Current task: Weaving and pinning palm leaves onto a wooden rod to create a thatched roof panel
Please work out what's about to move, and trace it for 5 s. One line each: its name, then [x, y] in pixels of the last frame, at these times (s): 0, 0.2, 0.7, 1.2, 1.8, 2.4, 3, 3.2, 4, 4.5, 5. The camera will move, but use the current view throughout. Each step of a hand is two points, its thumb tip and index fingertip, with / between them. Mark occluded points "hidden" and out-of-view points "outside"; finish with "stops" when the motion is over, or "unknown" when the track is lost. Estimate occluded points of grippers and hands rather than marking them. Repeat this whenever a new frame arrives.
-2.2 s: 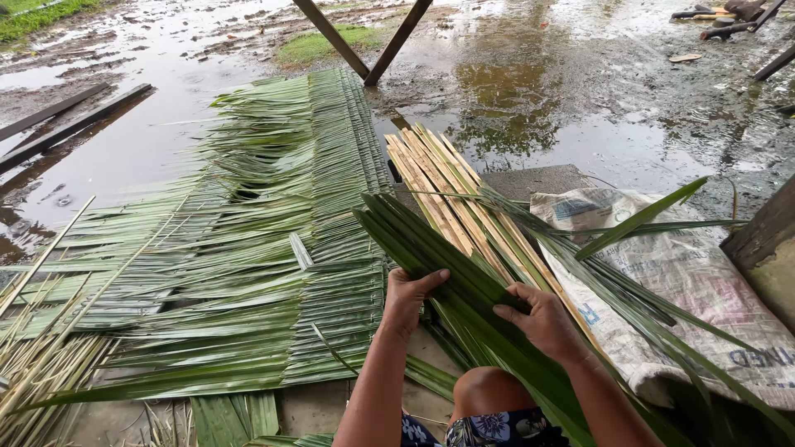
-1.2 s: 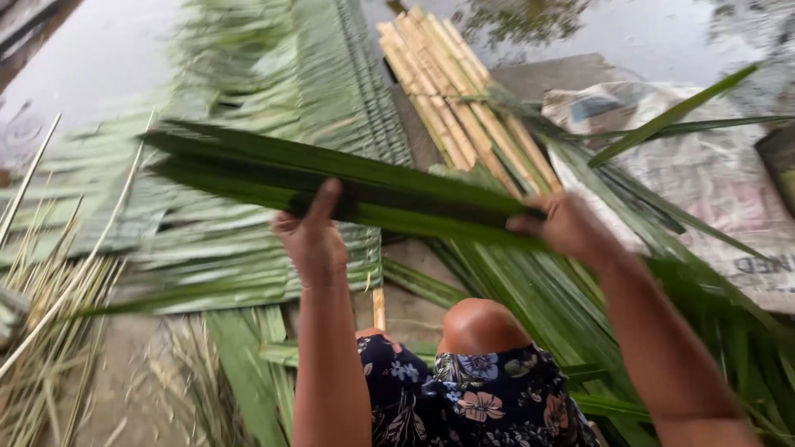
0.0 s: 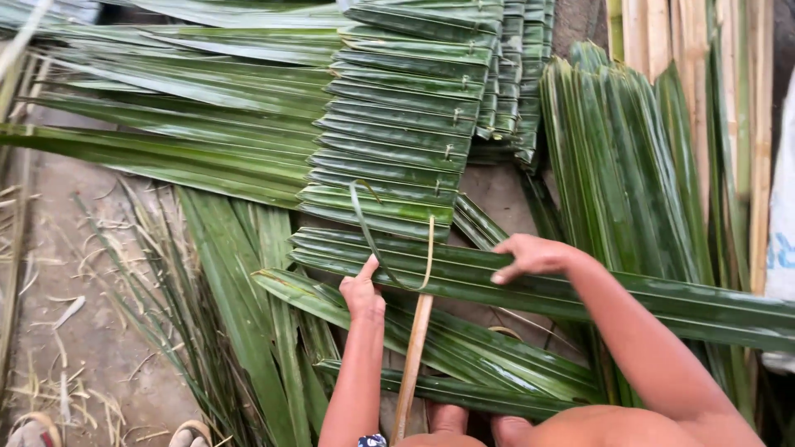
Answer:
long green palm leaves: [534, 286] [539, 285] [531, 279] [532, 282] [530, 283] [546, 285] [540, 280] [543, 280] [527, 259] [374, 244] [375, 237]
palm thatch panel on wooden rod: [397, 124] [397, 124] [397, 124] [397, 124] [397, 124] [397, 124] [397, 124] [397, 124] [399, 102] [401, 84] [410, 114]
left hand: [375, 258]/[364, 267] [372, 257]/[362, 262] [378, 250]/[372, 256] [422, 255]/[413, 258] [420, 256]/[410, 256] [421, 254]/[408, 249] [416, 255]/[405, 255] [418, 253]/[412, 259] [412, 257]/[410, 284] [329, 253]/[341, 243] [361, 252]/[374, 247]
right hand: [494, 283]/[496, 275] [456, 267]/[459, 259] [458, 263]/[460, 259] [458, 263]/[460, 260] [457, 264]/[458, 259] [462, 264]/[463, 240] [457, 267]/[475, 254] [444, 269]/[469, 255] [426, 255]/[433, 246] [436, 248]/[444, 238] [444, 239]/[450, 234]

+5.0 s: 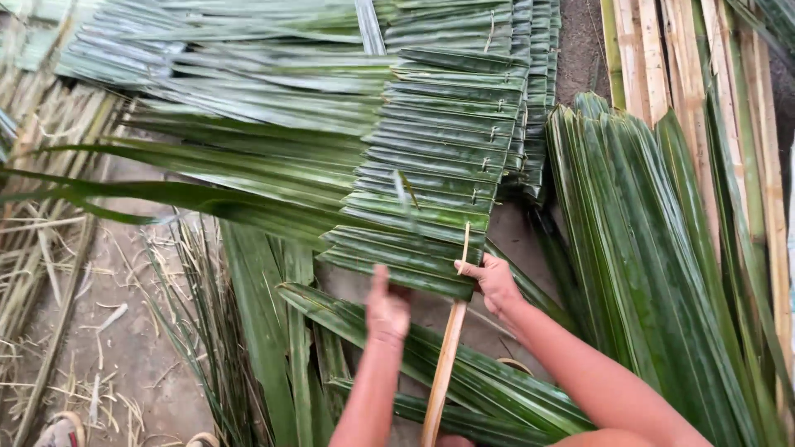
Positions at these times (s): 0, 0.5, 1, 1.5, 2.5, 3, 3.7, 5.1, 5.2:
left hand: [380, 269]/[391, 267] [432, 257]/[425, 273] [438, 257]/[427, 260] [444, 257]/[426, 259] [443, 256]/[428, 261] [435, 253]/[431, 263] [436, 256]/[426, 260] stops
right hand: [457, 264]/[463, 261] [454, 260]/[460, 255] [451, 259]/[456, 255] [464, 245]/[475, 234] [492, 259]/[494, 271] [470, 276]/[466, 297] [485, 239]/[463, 252] [478, 265]/[469, 273] [472, 270]/[464, 287]

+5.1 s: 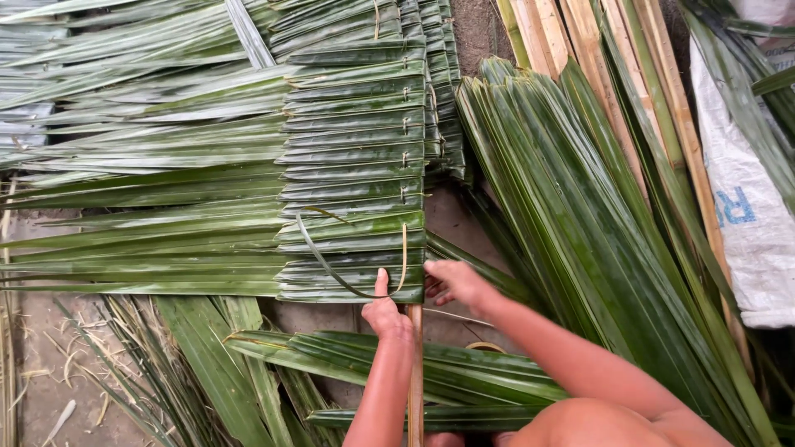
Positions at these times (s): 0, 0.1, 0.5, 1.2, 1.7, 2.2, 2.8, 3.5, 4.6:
left hand: [383, 267]/[378, 278] [384, 263]/[380, 280] [383, 266]/[388, 281] [386, 264]/[393, 280] [395, 268]/[391, 276] [401, 269]/[391, 273] [402, 261]/[393, 269] stops
right hand: [426, 265]/[422, 275] [423, 271]/[422, 290] [425, 259]/[425, 281] [412, 308]/[416, 291] [416, 306]/[418, 280] [421, 300]/[424, 273] [420, 261]/[426, 261] [421, 254]/[428, 251] [423, 251]/[423, 261]

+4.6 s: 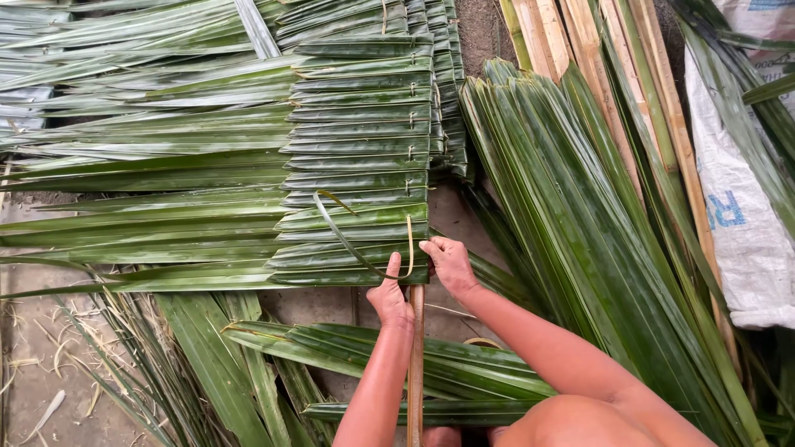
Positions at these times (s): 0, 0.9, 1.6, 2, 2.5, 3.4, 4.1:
right hand: [422, 243]/[421, 253] [413, 240]/[425, 243] [427, 229]/[420, 227] [412, 200]/[401, 200] [424, 290]/[427, 291] [424, 276]/[434, 268] [401, 241]/[420, 238]

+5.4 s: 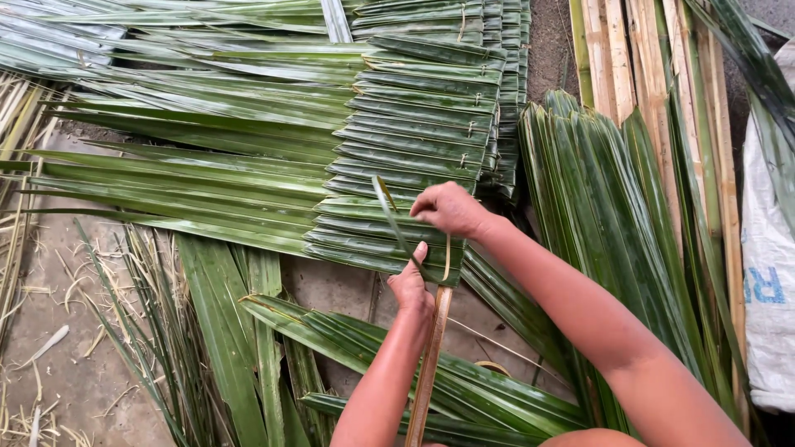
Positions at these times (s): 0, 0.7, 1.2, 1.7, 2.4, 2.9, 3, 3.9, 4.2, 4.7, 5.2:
long green palm leaves: [368, 252] [363, 250] [360, 242] [353, 240] [356, 241] [355, 247] [354, 243] [350, 248] stops
palm thatch panel on wooden rod: [407, 151] [404, 147] [397, 141] [393, 141] [396, 141] [399, 147] [397, 142] [389, 145] stops
thin stitching strip: [411, 257] [411, 257] [411, 257] [411, 257] [411, 257] [397, 268] [403, 253] [442, 329] [428, 335] [410, 314] [398, 302]
left hand: [428, 245]/[416, 252] [422, 241]/[414, 249] [410, 234]/[405, 240] [419, 234]/[415, 241] [421, 239]/[416, 247] [426, 235]/[419, 245] [424, 239]/[416, 246] [419, 240]/[414, 246] stops
right hand: [416, 221]/[413, 217] [476, 225]/[474, 222] [429, 235]/[435, 236] [429, 234]/[432, 232] [467, 199]/[486, 204] [381, 204]/[387, 204] [380, 197]/[385, 191] [432, 229]/[436, 233] [433, 231]/[436, 236] [429, 226]/[436, 229] [426, 234]/[433, 229]

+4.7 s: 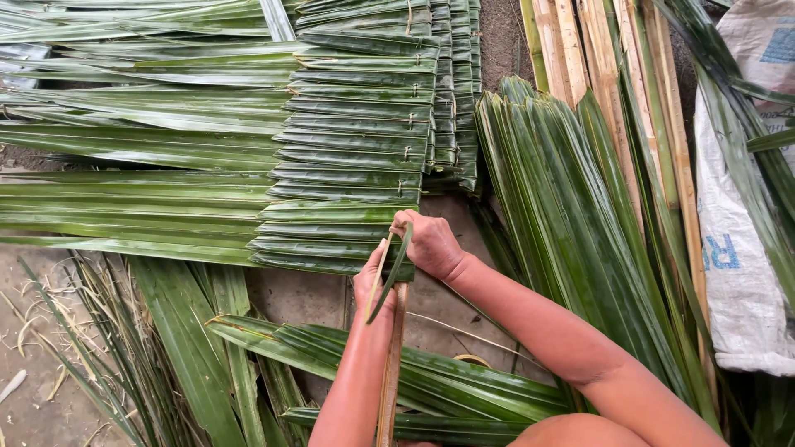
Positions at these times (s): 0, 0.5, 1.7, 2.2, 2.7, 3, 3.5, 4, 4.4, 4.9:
palm thatch panel on wooden rod: [350, 148] [350, 146] [349, 122] [354, 131] [355, 133] [354, 134] [359, 137] [354, 147] [354, 150] [351, 159]
thin stitching strip: [369, 320] [359, 308] [325, 295] [348, 286] [356, 286] [356, 283] [371, 279] [365, 282] [331, 351] [342, 335]
left hand: [384, 244]/[383, 253] [385, 239]/[382, 250] [380, 229]/[371, 250] [382, 227]/[379, 241] [393, 237]/[373, 237] [392, 238]/[369, 252] [393, 241]/[378, 244] [386, 239]/[385, 249] [387, 242]/[389, 251] [382, 248]/[386, 250]
right hand: [392, 227]/[399, 230] [391, 235]/[397, 230] [406, 249]/[415, 264] [401, 237]/[404, 242] [399, 234]/[405, 243] [400, 240]/[414, 247] [410, 243]/[407, 250] [389, 263]/[400, 266] [387, 355]/[375, 347] [466, 121]/[541, 52]

